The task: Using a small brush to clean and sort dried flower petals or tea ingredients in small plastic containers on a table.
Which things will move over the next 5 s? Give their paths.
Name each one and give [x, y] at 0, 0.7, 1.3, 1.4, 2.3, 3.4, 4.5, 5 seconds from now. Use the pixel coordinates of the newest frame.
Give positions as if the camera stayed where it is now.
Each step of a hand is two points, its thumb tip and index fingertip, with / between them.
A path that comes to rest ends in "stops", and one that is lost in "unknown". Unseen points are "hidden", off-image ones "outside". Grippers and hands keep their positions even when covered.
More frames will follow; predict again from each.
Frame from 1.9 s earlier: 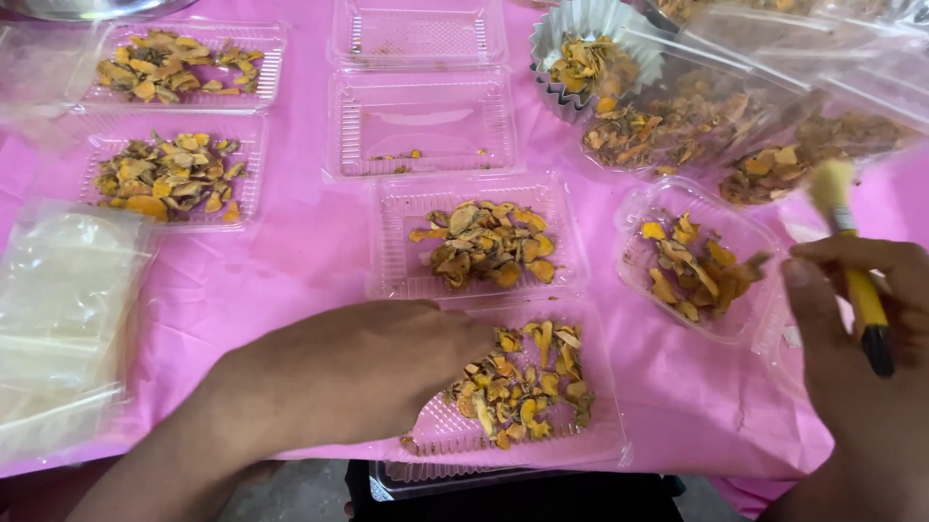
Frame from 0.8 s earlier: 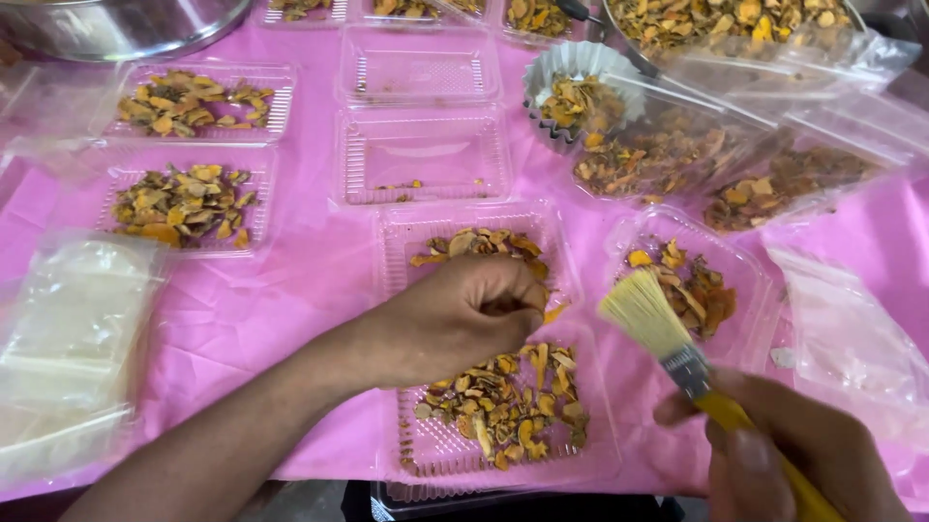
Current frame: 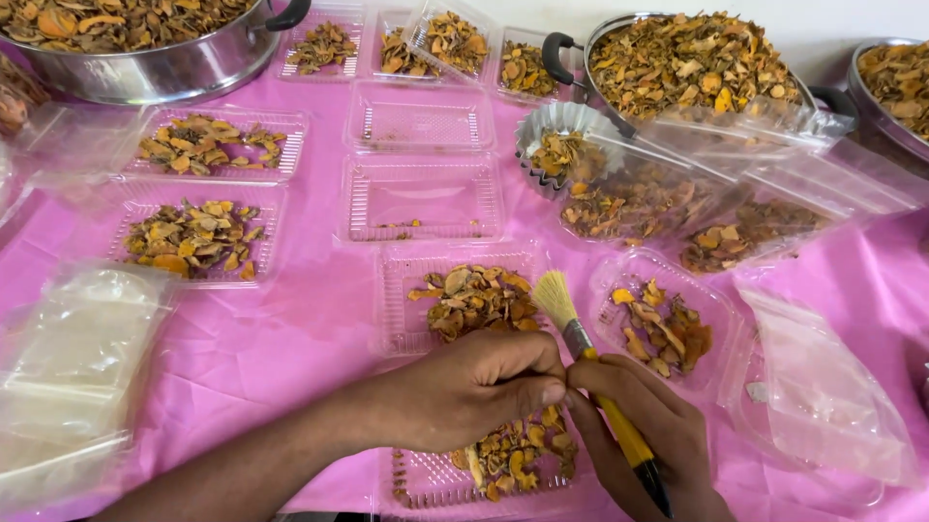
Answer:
yellow-handled brush: [602, 391] [630, 402] [642, 426] [645, 425] [676, 471] [743, 351] [621, 439] [634, 446]
orange dried root slice: hidden hidden [578, 412] [584, 409] [553, 379] [693, 343] hidden hidden
small tan dried root slice: hidden hidden hidden hidden hidden hidden [560, 435] [565, 399]
left hand: [560, 387]/[539, 403] [483, 409]/[499, 422] [564, 404]/[555, 410] [562, 394]/[546, 411] [552, 360]/[519, 381] [417, 418]/[443, 434] [547, 432]/[531, 420] [555, 402]/[518, 423]
right hand: [568, 394]/[564, 389] [608, 400]/[588, 390] [594, 415]/[597, 411] [601, 409]/[604, 412] [678, 498]/[648, 446] [715, 341]/[690, 331] [575, 447]/[572, 426] [587, 451]/[590, 430]

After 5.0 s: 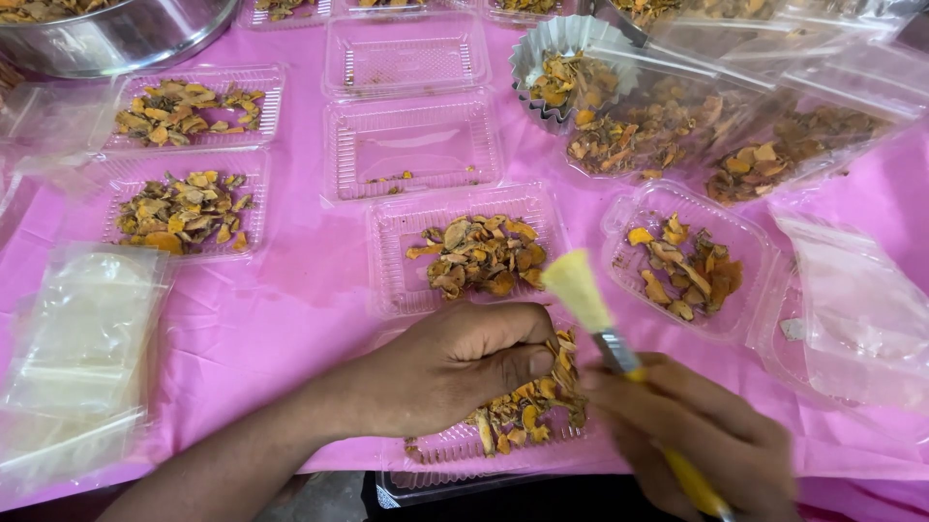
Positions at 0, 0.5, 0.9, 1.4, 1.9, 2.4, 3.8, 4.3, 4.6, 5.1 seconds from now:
yellow-handled brush: [643, 397] [675, 435] [658, 380] [623, 381] [725, 430] [634, 378] [679, 361] [644, 365] [646, 364] [650, 447]
small tan dried root slice: [563, 352] [547, 341] [563, 345] [561, 356] [558, 335] [572, 364] hidden hidden hidden hidden
long thin dried root slice: hidden hidden hidden hidden hidden hidden hidden [576, 373] [575, 367] [563, 339]
left hand: [552, 357]/[514, 380] [547, 348]/[508, 371] [551, 353]/[523, 378] [556, 351]/[533, 376] [534, 333]/[544, 345] [556, 371]/[589, 355] [543, 412]/[547, 416] [548, 380]/[555, 380] [555, 380]/[556, 384] [544, 340]/[522, 361]
right hand: [592, 404]/[593, 383] [685, 444]/[634, 407] [608, 370]/[614, 349] [572, 377]/[583, 364] [714, 437]/[680, 385] [591, 381]/[584, 342] [644, 354]/[613, 336] [587, 379]/[584, 367] [586, 374]/[588, 360] [653, 431]/[626, 393]

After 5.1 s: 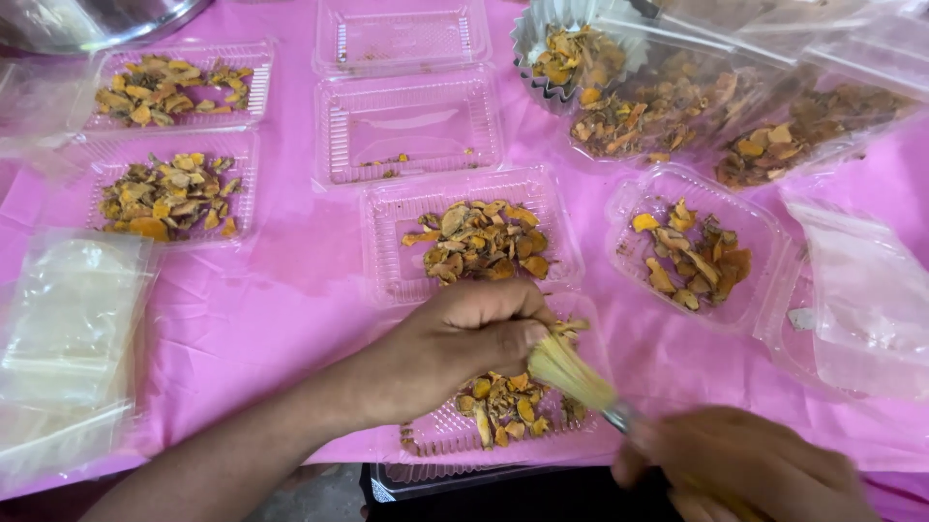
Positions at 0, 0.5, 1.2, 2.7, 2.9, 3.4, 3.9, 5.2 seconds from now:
yellow-handled brush: [656, 442] [712, 435] [676, 388] [687, 363] [677, 367] [805, 314] [638, 358] [632, 356]
long thin dried root slice: [568, 329] [563, 325] [583, 359] [591, 351] [590, 349] hidden hidden hidden
left hand: [547, 331]/[524, 352] [539, 334]/[528, 352] [564, 362]/[563, 356] [561, 342]/[549, 365] [557, 355]/[537, 360] [491, 379]/[527, 386] [567, 348]/[532, 370] [553, 327]/[538, 352]
right hand: [660, 425]/[633, 386] [704, 420]/[640, 408] [599, 382]/[608, 360] [652, 356]/[626, 327] [619, 352]/[610, 337] [781, 307]/[741, 284] [567, 370]/[574, 342] [581, 362]/[590, 331]

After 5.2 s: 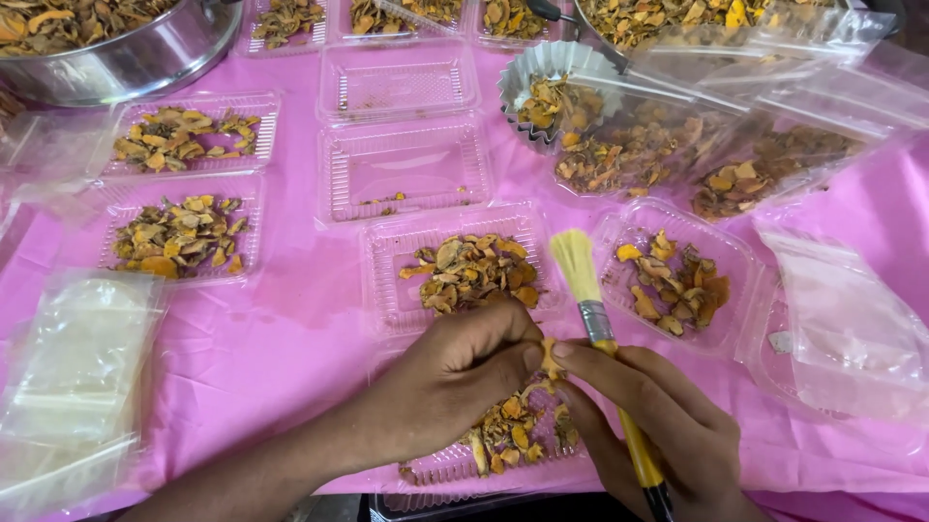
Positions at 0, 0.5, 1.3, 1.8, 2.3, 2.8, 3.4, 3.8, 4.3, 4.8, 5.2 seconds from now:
yellow-handled brush: [614, 377] [622, 383] [672, 388] [800, 311] [682, 366] [637, 377] [667, 382] [773, 416] [648, 376] [632, 394] [708, 404]
yellow dried root slice: [550, 357] [560, 374] [554, 357] [723, 289] hidden hidden hidden hidden hidden hidden hidden
thin dried root sliver: hidden hidden hidden hidden hidden [568, 385] [572, 364] [554, 340] [558, 372] [558, 372] [538, 332]
left hand: [541, 351]/[528, 375] [542, 376]/[533, 393] [537, 368]/[534, 381] [550, 393]/[525, 395] [544, 389]/[521, 406] [549, 397]/[543, 409] [544, 386]/[526, 403] [523, 369]/[509, 381] [544, 375]/[523, 398] [545, 364]/[542, 381] [524, 326]/[510, 355]
right hand: [569, 384]/[574, 354] [579, 383]/[575, 364] [641, 384]/[614, 363] [735, 303]/[752, 291] [644, 371]/[618, 352] [579, 391]/[582, 381] [642, 377]/[613, 367] [738, 356]/[691, 382] [588, 389]/[600, 354] [598, 390]/[585, 367] [684, 400]/[668, 358]

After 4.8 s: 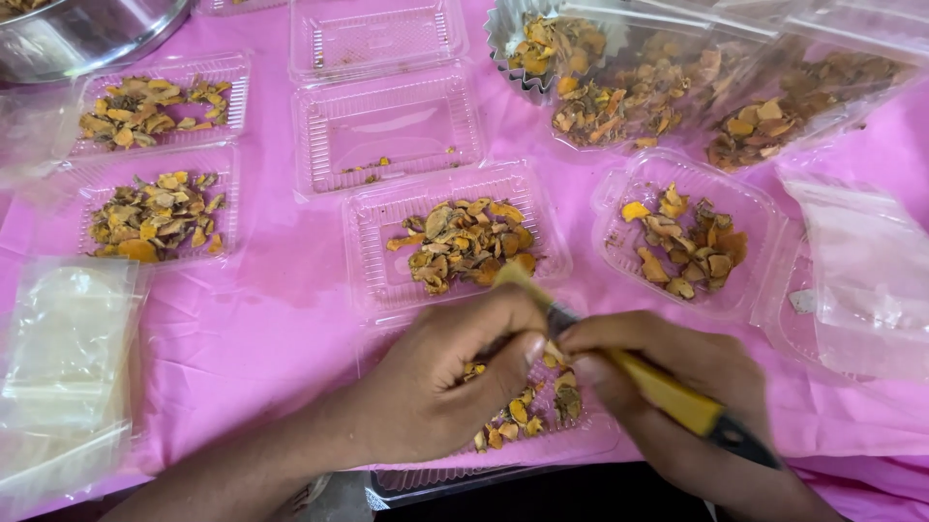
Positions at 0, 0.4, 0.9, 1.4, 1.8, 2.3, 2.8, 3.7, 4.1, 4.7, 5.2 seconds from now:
yellow-handled brush: [636, 368] [720, 378] [644, 351] [821, 296] [792, 279] [649, 399] [624, 394] [670, 379] [654, 333] [629, 332] [657, 351]
thin dried root sliver: [553, 348] [529, 306] [560, 329] [739, 246] hidden hidden hidden hidden hidden hidden hidden
rounded yellow dried root slice: hidden hidden hidden hidden hidden hidden hidden [580, 341] [586, 336] [555, 322] [547, 312]
left hand: [537, 341]/[535, 359] [513, 300]/[499, 331] [543, 334]/[541, 356] [563, 371]/[543, 384] [500, 424]/[550, 400] [507, 399]/[567, 391] [560, 411]/[572, 410] [581, 354]/[545, 364] [578, 342]/[553, 356] [540, 334]/[520, 355] [544, 328]/[501, 353]
right hand: [598, 365]/[584, 341] [694, 374]/[676, 328] [593, 354]/[583, 320] [742, 261]/[740, 268] [759, 255]/[733, 242] [616, 424]/[601, 374] [599, 409]/[590, 391] [622, 398]/[621, 365] [599, 343]/[597, 326] [570, 330]/[566, 321] [611, 331]/[598, 320]

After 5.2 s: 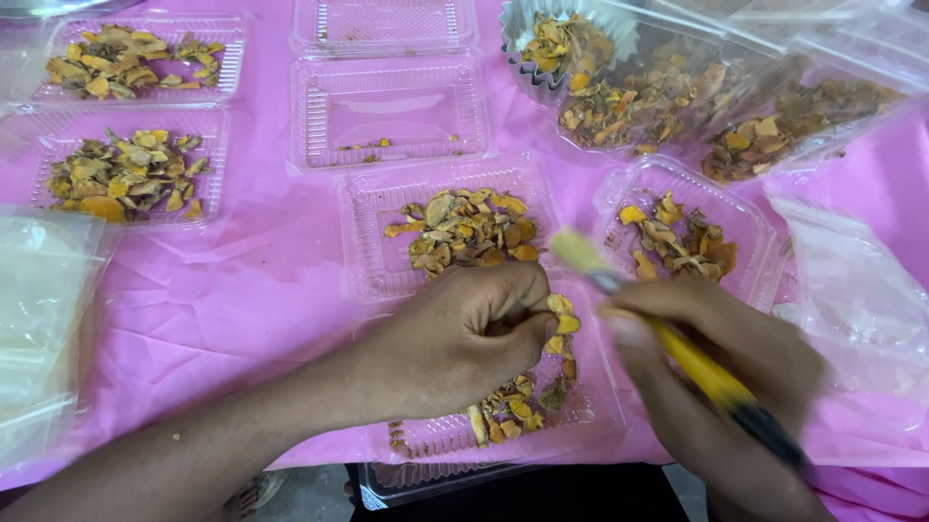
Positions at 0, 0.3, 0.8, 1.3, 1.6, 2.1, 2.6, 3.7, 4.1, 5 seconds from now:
yellow-handled brush: [675, 348] [676, 401] [710, 410] [618, 348] [651, 352] [758, 349] [672, 393] [722, 315] [646, 336] [702, 418]
rounded yellow dried root slice: [560, 306] [547, 288] [551, 292] [548, 296] [582, 342] [555, 297] [546, 271] hidden hidden hidden
pale dried root sliver: hidden hidden hidden hidden hidden hidden hidden hidden [583, 347] [576, 290]
left hand: [553, 323]/[512, 345] [544, 311]/[494, 329] [541, 317]/[495, 332] [551, 323]/[508, 349] [560, 323]/[552, 346] [549, 315]/[520, 334] [535, 295]/[514, 315] [502, 362]/[530, 372] [587, 372]/[578, 375] [558, 320]/[543, 343]
right hand: [629, 327]/[615, 316] [687, 430]/[676, 357] [716, 448]/[653, 375] [554, 364]/[584, 310] [598, 348]/[599, 319] [728, 368]/[693, 357] [684, 417]/[649, 419] [695, 312]/[671, 294] [592, 358]/[589, 326] [708, 441]/[665, 388]

